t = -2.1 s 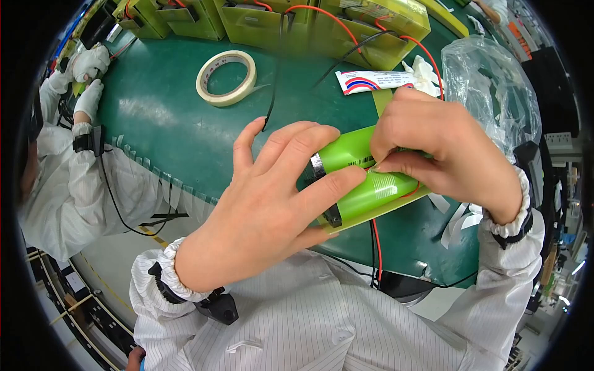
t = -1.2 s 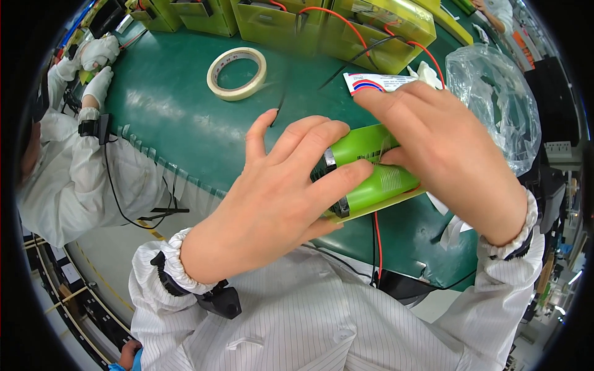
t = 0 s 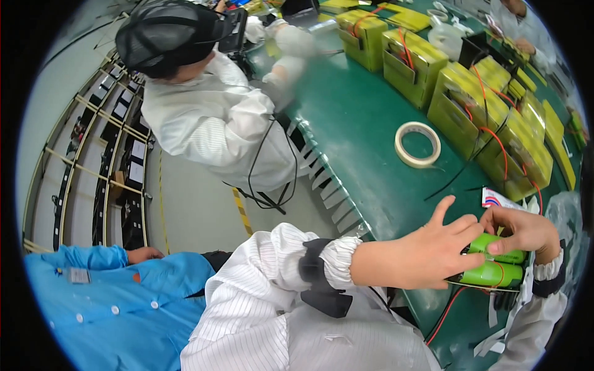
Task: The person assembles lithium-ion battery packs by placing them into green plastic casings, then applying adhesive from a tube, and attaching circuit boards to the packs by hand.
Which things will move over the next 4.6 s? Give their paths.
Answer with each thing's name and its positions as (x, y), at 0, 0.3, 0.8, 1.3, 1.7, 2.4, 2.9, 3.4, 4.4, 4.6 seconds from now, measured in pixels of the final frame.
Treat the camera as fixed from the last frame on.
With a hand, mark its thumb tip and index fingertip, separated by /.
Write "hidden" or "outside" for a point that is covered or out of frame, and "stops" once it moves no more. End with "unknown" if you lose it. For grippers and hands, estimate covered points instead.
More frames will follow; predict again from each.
green cell battery pack with circuit board: (488, 261) (496, 264) (505, 269) (486, 259) (484, 253) (458, 301) (457, 305) (477, 273) (474, 266) (474, 266)
left hand: (447, 280)/(479, 258) (448, 278)/(484, 257) (444, 286)/(486, 258) (436, 282)/(444, 208) (435, 272)/(441, 219) (436, 288)/(431, 303) (398, 307)/(411, 262) (429, 290)/(458, 229) (388, 274)/(378, 275) (428, 321)/(441, 305)
right hand: (489, 252)/(482, 233) (497, 247)/(485, 238) (527, 308)/(539, 272) (480, 289)/(512, 238) (483, 285)/(507, 234) (485, 291)/(462, 299) (485, 286)/(462, 301) (535, 266)/(503, 284) (522, 329)/(524, 323) (497, 332)/(509, 298)

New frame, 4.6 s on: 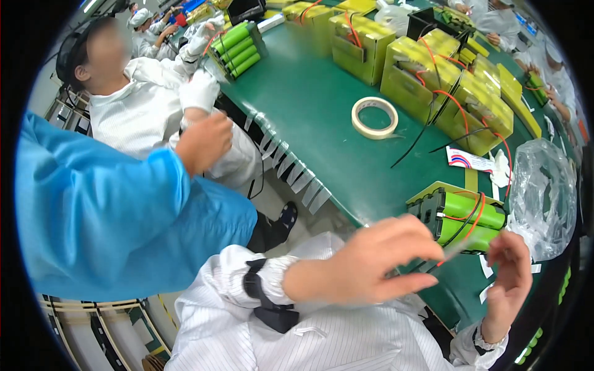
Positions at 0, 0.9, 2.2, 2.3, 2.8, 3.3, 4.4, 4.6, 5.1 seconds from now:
green cell battery pack with circuit board: (459, 219) (483, 222) (469, 226) (466, 225) stops
strip of clear filament tape: (455, 249) (516, 144) (517, 177) (518, 177) (515, 207) (483, 250) (466, 237) stops
left hand: (427, 280)/(437, 260) (442, 215)/(455, 200) (449, 215)/(473, 215) (449, 213)/(473, 216) (450, 209)/(474, 219) (448, 212)/(472, 219) (448, 213)/(474, 213) (447, 215)/(475, 212) (452, 212)/(475, 216)
right hand: (500, 276)/(503, 245) (497, 221)/(526, 161) (488, 240)/(514, 191) (490, 245)/(515, 194) (484, 251)/(504, 213) (498, 240)/(501, 234) (477, 237)/(480, 227) (476, 235)/(474, 214) (480, 229)/(481, 191)

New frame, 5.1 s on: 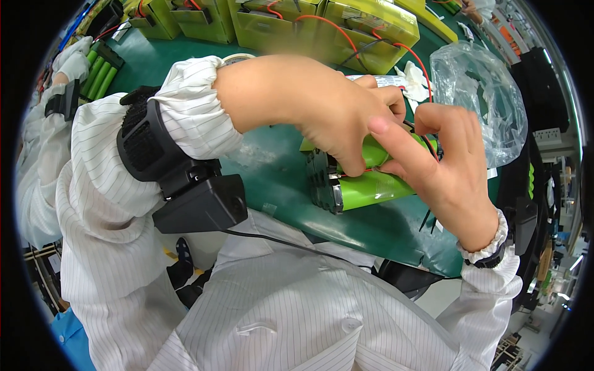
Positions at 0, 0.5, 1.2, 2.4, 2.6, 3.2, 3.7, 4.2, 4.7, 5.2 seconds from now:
green cell battery pack with circuit board: (369, 173) (372, 170) (367, 171) (381, 166) (379, 169) (381, 165) (364, 160) (375, 159) (380, 164) (375, 173)
strip of clear filament tape: (381, 182) (380, 180) (379, 178) (382, 169) (381, 173) (371, 167) (358, 165) (378, 162) (386, 165) (374, 175)
left hand: (350, 159)/(388, 149) (346, 164)/(388, 113) (344, 162)/(370, 121) (348, 206)/(360, 122) (345, 230)/(360, 135) (326, 215)/(356, 130) (330, 203)/(299, 120) (346, 199)/(317, 124) (349, 204)/(330, 130) (342, 206)/(326, 139)
right hand: (400, 166)/(376, 122) (395, 163)/(390, 118) (395, 175)/(397, 162) (398, 208)/(403, 137) (395, 219)/(407, 152) (464, 194)/(464, 129) (447, 207)/(454, 185) (403, 199)/(407, 132) (403, 205)/(398, 153) (395, 205)/(395, 138)

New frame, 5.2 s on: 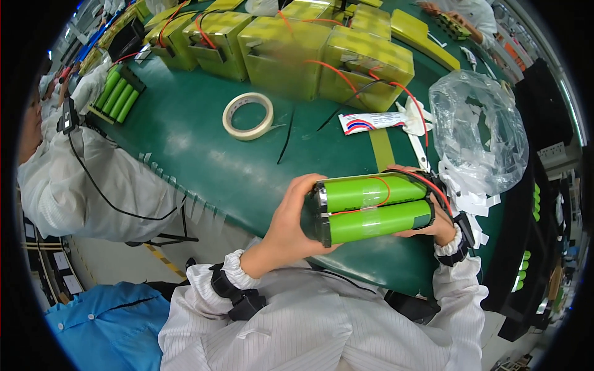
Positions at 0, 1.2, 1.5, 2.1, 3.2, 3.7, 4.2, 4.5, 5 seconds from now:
green cell battery pack with circuit board: (371, 208) (374, 211) (388, 218) (388, 216) (361, 217) (346, 192) (349, 206) (345, 204) (350, 196)
yellow-green foldable plastic casing sheet: hidden hidden hidden hidden (418, 32) (418, 42) (415, 34) (416, 36) (494, 34)
left hand: (340, 237)/(326, 178) (361, 248)/(354, 168) (352, 241)/(351, 179) (347, 244)/(343, 180) (327, 233)/(327, 178) (318, 230)/(312, 171) (319, 226)/(312, 172) (315, 224)/(307, 172) (318, 225)/(314, 160)
right hand: (391, 236)/(392, 174) (393, 240)/(398, 185) (442, 273)/(469, 182) (412, 252)/(439, 190) (426, 47)/(440, 43) (419, 51)/(421, 50) (437, 41)/(437, 40) (429, 40)/(431, 39) (530, 48)/(533, 49)

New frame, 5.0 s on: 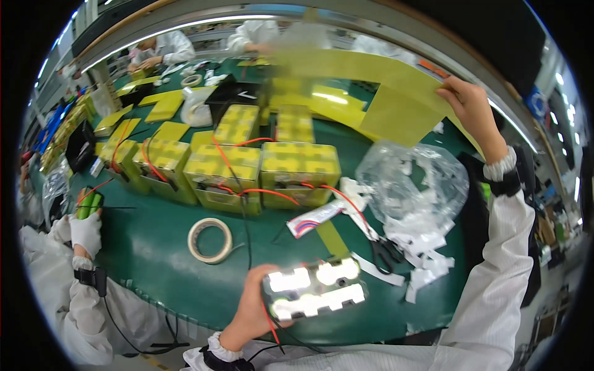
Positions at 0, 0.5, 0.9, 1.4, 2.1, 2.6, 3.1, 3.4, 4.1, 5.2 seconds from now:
green cell battery pack with circuit board: (314, 289) (289, 278) (260, 264) (263, 267) (258, 263) (259, 264) (261, 267) (264, 269) (288, 275) (383, 276)
yellow-green foldable plastic casing sheet: (404, 97) (474, 206) (457, 315) (394, 312) (360, 321) (358, 319) (353, 302) stops
left hand: (296, 318)/(276, 271) (279, 300)/(248, 258) (254, 286)/(219, 255) (256, 289)/(221, 255) (249, 288)/(216, 255) (251, 292)/(216, 257) (255, 293)/(217, 257) (260, 295)/(218, 257) (278, 308)/(232, 259) (366, 287)/(359, 241)
right hand: (440, 91)/(444, 89) (510, 205)/(502, 208) (499, 306)/(497, 281) (414, 312)/(416, 289) (377, 333)/(386, 312) (375, 331)/(390, 308) (369, 340)/(363, 326) (337, 289)/(338, 238) (336, 294)/(325, 226) (404, 286)/(411, 252)

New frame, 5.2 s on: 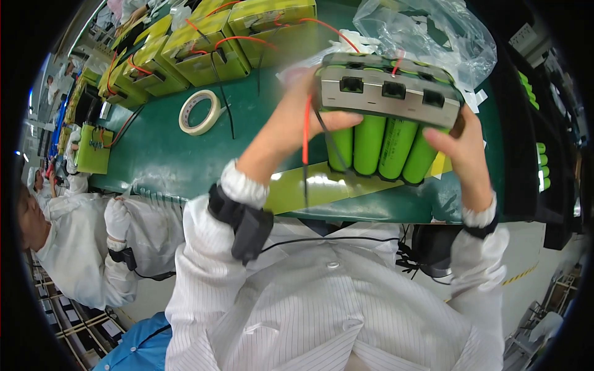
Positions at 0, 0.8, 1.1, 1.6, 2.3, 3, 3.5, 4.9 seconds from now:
green cell battery pack with circuit board: (390, 116) (377, 143) (336, 147) (321, 152) (317, 161) (420, 100) (392, 111) (389, 115)
left hand: (363, 123)/(351, 70) (350, 220)/(333, 172) (349, 234)/(308, 174) (337, 211)/(290, 179) (321, 224)/(285, 188) (400, 57)/(398, 67) (370, 84)/(374, 87) (360, 144)/(351, 131)
right hand: (422, 132)/(430, 95) (356, 197)/(415, 176) (339, 275)/(371, 204) (396, 147)/(392, 116) (369, 171)/(332, 116) (471, 99)/(449, 94) (423, 99)/(411, 100) (425, 108)/(417, 110)

